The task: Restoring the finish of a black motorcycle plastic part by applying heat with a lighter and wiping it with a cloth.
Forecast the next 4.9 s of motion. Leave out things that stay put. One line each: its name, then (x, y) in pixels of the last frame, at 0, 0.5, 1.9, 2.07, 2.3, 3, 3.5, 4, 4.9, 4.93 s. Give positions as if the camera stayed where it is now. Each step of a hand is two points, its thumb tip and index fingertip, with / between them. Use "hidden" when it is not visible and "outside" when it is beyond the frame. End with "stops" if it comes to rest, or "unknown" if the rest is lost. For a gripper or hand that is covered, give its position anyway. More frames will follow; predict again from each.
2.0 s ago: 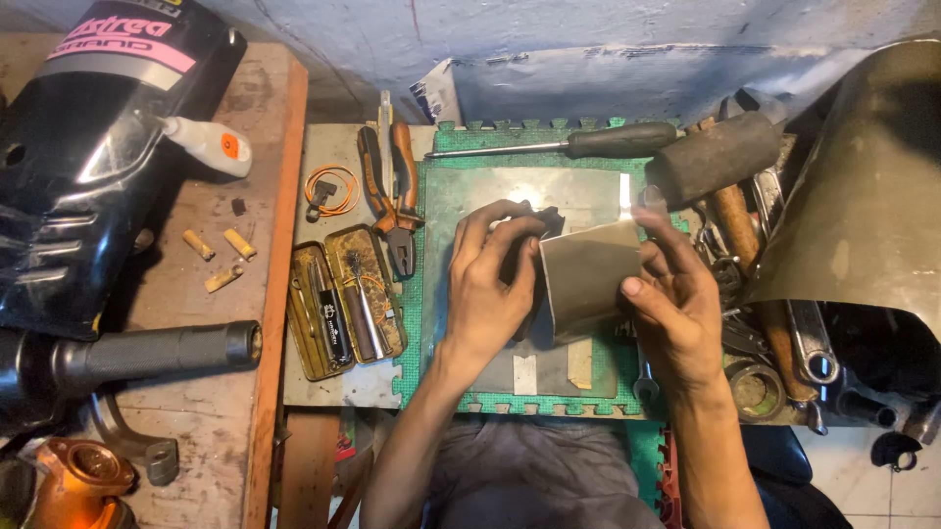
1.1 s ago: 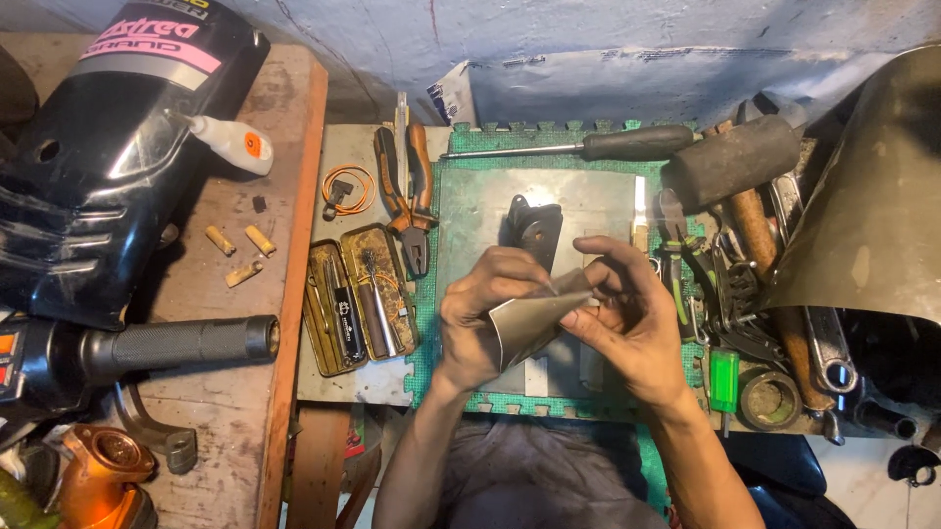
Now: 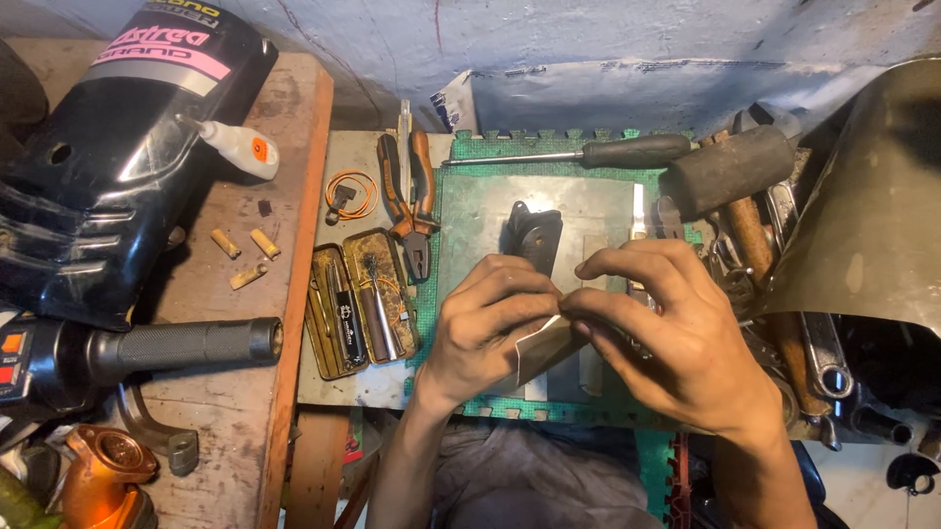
black plastic motorcycle part: (534, 241) (534, 241) (534, 241) (534, 241) (534, 241) (534, 241) (534, 241) (534, 241) (513, 261) (510, 264)
dark tinted film sheet: (544, 347) (609, 354) (594, 309) (589, 302) (581, 314) (571, 325) (566, 325) (589, 318) (654, 294) (664, 291)
white backing paper: hidden (581, 357) hidden hidden (631, 335) (625, 315) (627, 347) (605, 371) (628, 355) (636, 351)
left hand: (562, 328)/(560, 302) (598, 361)/(596, 331) (576, 326)/(568, 319) (533, 315)/(523, 293) (534, 326)/(528, 304) (516, 294)/(511, 285) (517, 285)/(511, 276) (562, 283)/(564, 262) (515, 255)/(491, 203) (508, 259)/(494, 206)
right hand: (587, 332)/(580, 294) (640, 304)/(661, 271) (616, 317)/(624, 304) (635, 324)/(638, 306) (644, 350)/(632, 318) (612, 331)/(632, 325) (609, 351)/(637, 295) (599, 341)/(617, 306) (657, 320)/(669, 316) (666, 318)/(680, 315)

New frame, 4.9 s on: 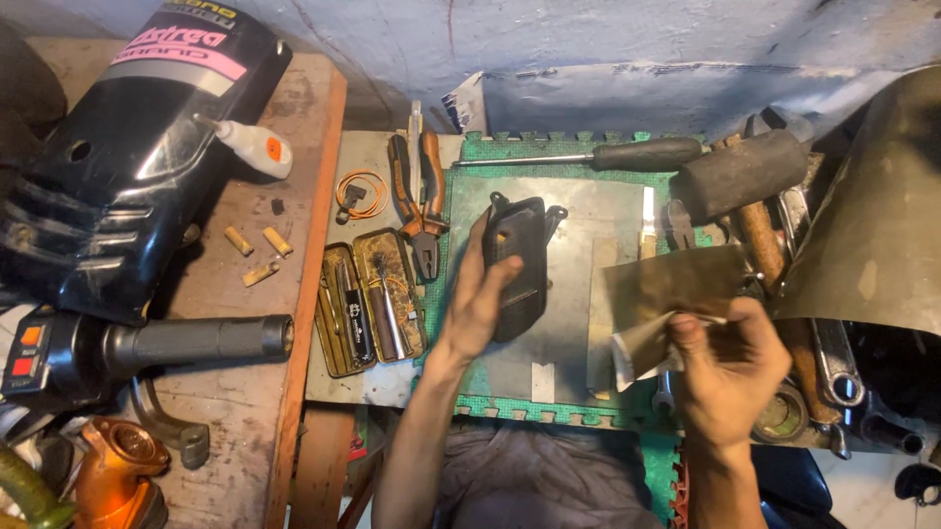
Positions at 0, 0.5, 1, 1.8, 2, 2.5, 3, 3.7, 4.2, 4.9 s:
black plastic motorcycle part: (518, 264) (550, 303) (562, 318) (537, 284) (538, 285) (533, 283) stops
dark tinted film sheet: (670, 294) (720, 272) (699, 301) (573, 309) (574, 309) (566, 312) (566, 313) (558, 315) stops
white backing paper: (641, 353) (653, 353) (654, 376) (597, 381) (598, 383) (593, 381) (591, 383) (583, 384) stops
left hand: (516, 259)/(503, 207) (503, 296)/(504, 233) (523, 340)/(522, 245) (468, 314)/(491, 215) (491, 325)/(504, 216) (544, 340)/(494, 222) (551, 340)/(488, 221) (554, 332)/(494, 226) (551, 327)/(493, 228) (547, 321)/(506, 226)
right hand: (672, 321)/(686, 318) (699, 304)/(705, 280) (685, 334)/(688, 326) (599, 334)/(635, 308) (601, 329)/(637, 303) (592, 330)/(629, 302) (593, 331)/(629, 302) (585, 337)/(624, 309) (583, 341)/(619, 313) (581, 334)/(616, 309)

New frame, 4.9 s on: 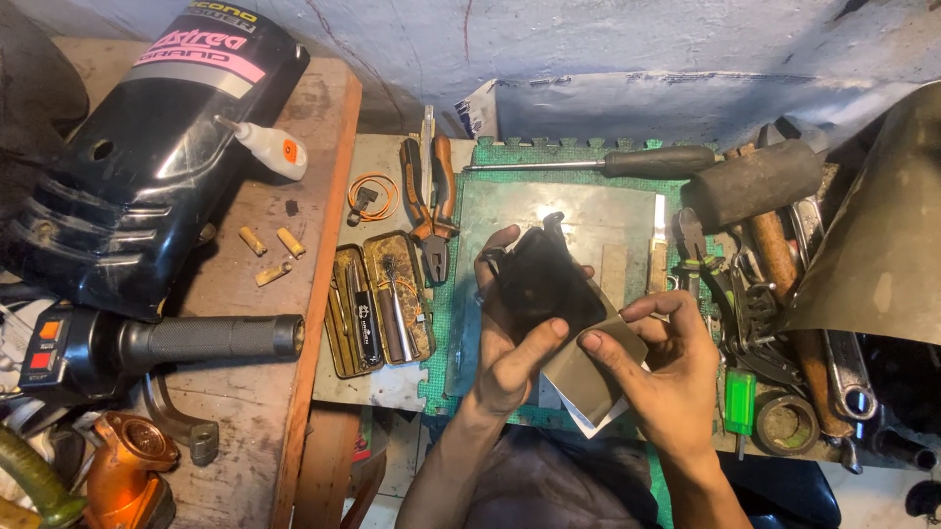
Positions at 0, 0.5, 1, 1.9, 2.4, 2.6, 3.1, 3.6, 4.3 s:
black plastic motorcycle part: (540, 285) (530, 284) (520, 290) (508, 289) (501, 282) (496, 283) (482, 283) (476, 282) (474, 277)
dark tinted film sheet: (565, 320) (553, 320) (541, 322) (528, 314) (513, 305) (508, 305) (494, 303) (485, 299) (474, 291)
white backing paper: (591, 392) (584, 384) (582, 378) (596, 348) (606, 339) (611, 336) (624, 336) (626, 338) (638, 339)
left hand: (559, 326)/(519, 230) (549, 307)/(501, 226) (531, 310)/(489, 212) (515, 305)/(440, 228) (506, 301)/(432, 219) (499, 301)/(418, 214) (482, 302)/(406, 210) (474, 294)/(408, 208) (457, 285)/(421, 211)
right hand: (593, 339)/(629, 314) (581, 334)/(617, 308) (578, 360)/(617, 303) (632, 340)/(646, 315) (636, 318)/(649, 301) (645, 315)/(656, 301) (664, 314)/(672, 305) (665, 318)/(676, 308) (679, 315)/(690, 309)

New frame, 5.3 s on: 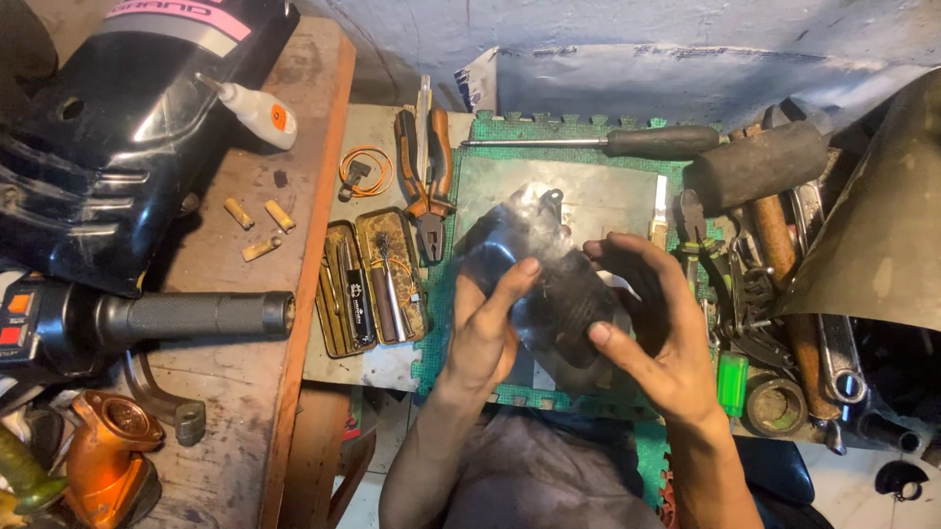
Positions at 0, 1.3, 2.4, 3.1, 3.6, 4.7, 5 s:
black plastic motorcycle part: (544, 287) (508, 272) (523, 272) (526, 275) (553, 292) (550, 312) (548, 304)
dark tinted film sheet: (541, 294) (505, 283) (519, 282) (523, 284) (550, 303) (547, 320) (545, 314)
white backing paper: (617, 285) (684, 305) (628, 280) (631, 296) (617, 271) (632, 283) (625, 286)
left hand: (532, 269)/(522, 219) (516, 287)/(470, 190) (536, 288)/(507, 202) (542, 293)/(523, 215) (553, 304)/(549, 236) (534, 323)/(560, 236) (538, 312)/(553, 237)
right hand: (593, 328)/(616, 240) (697, 267)/(710, 254) (644, 320)/(619, 262) (648, 262)/(648, 255) (603, 267)/(597, 257) (643, 283)/(633, 276) (648, 294)/(634, 287)

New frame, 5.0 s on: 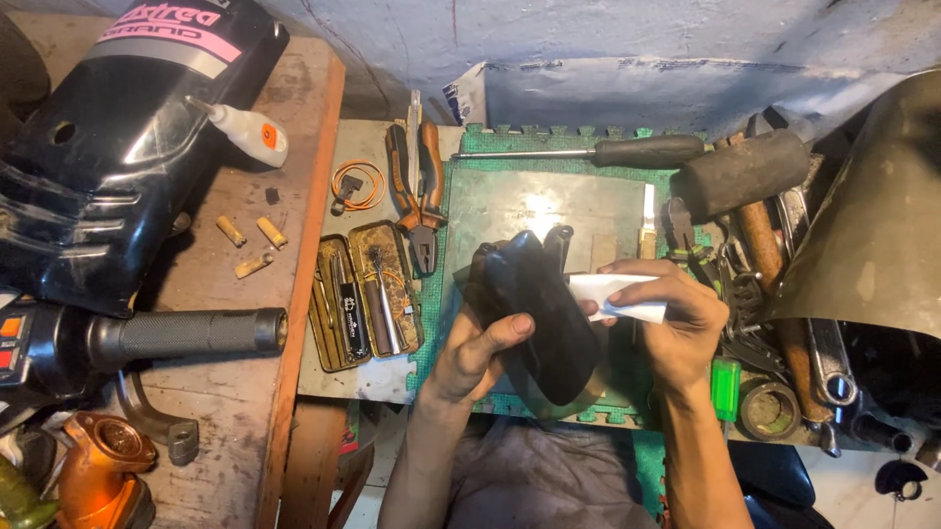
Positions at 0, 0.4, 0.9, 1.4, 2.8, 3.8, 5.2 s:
black plastic motorcycle part: (538, 316) (534, 309) (547, 310) (552, 324) (558, 319) (537, 284) (546, 295)
dark tinted film sheet: (535, 326) (531, 319) (544, 319) (549, 331) (555, 326) (537, 295) (546, 305)
white backing paper: (615, 297) (611, 285) (608, 289) (615, 288) (620, 268) (616, 320) (619, 338)
left hand: (528, 325)/(543, 249) (533, 315)/(537, 245) (539, 325)/(549, 259) (547, 346)/(541, 267) (563, 339)/(567, 272) (533, 302)/(501, 257) (523, 297)/(523, 240)
right hand: (637, 304)/(623, 297) (608, 303)/(618, 267) (599, 303)/(590, 281) (629, 277)/(622, 264) (619, 279)/(623, 251) (609, 307)/(645, 286) (623, 338)/(643, 307)

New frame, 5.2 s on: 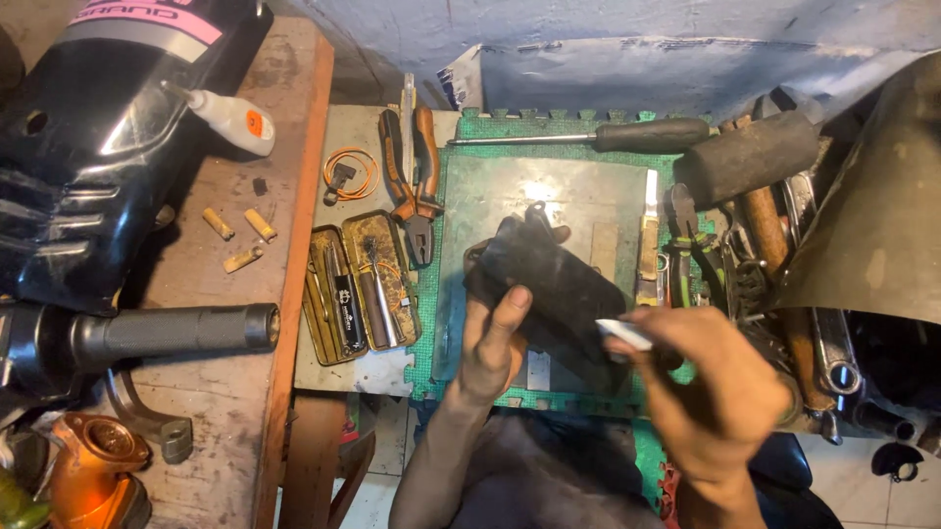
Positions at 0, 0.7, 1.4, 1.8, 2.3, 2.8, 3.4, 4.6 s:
black plastic motorcycle part: (547, 288) (558, 292) (543, 297) (558, 291) (554, 286) (555, 293) (552, 292) (569, 351)
dark tinted film sheet: (547, 298) (555, 300) (543, 306) (555, 299) (548, 297) (555, 300) (553, 299) (569, 358)
white backing paper: (623, 334) (598, 315) (680, 343) (593, 337) (583, 318) (582, 313) (607, 344) (644, 294)
left hand: (523, 291)/(523, 231) (584, 326)/(544, 264) (532, 306)/(511, 237) (562, 320)/(532, 254) (571, 346)/(538, 266) (571, 357)/(539, 275) (540, 323)/(524, 233) (574, 382)/(544, 245)
right hand: (627, 333)/(649, 302) (608, 326)/(613, 302) (691, 333)/(712, 319) (605, 343)/(599, 326) (604, 348)/(578, 314) (616, 338)/(581, 305) (619, 375)/(606, 344) (638, 345)/(643, 294)

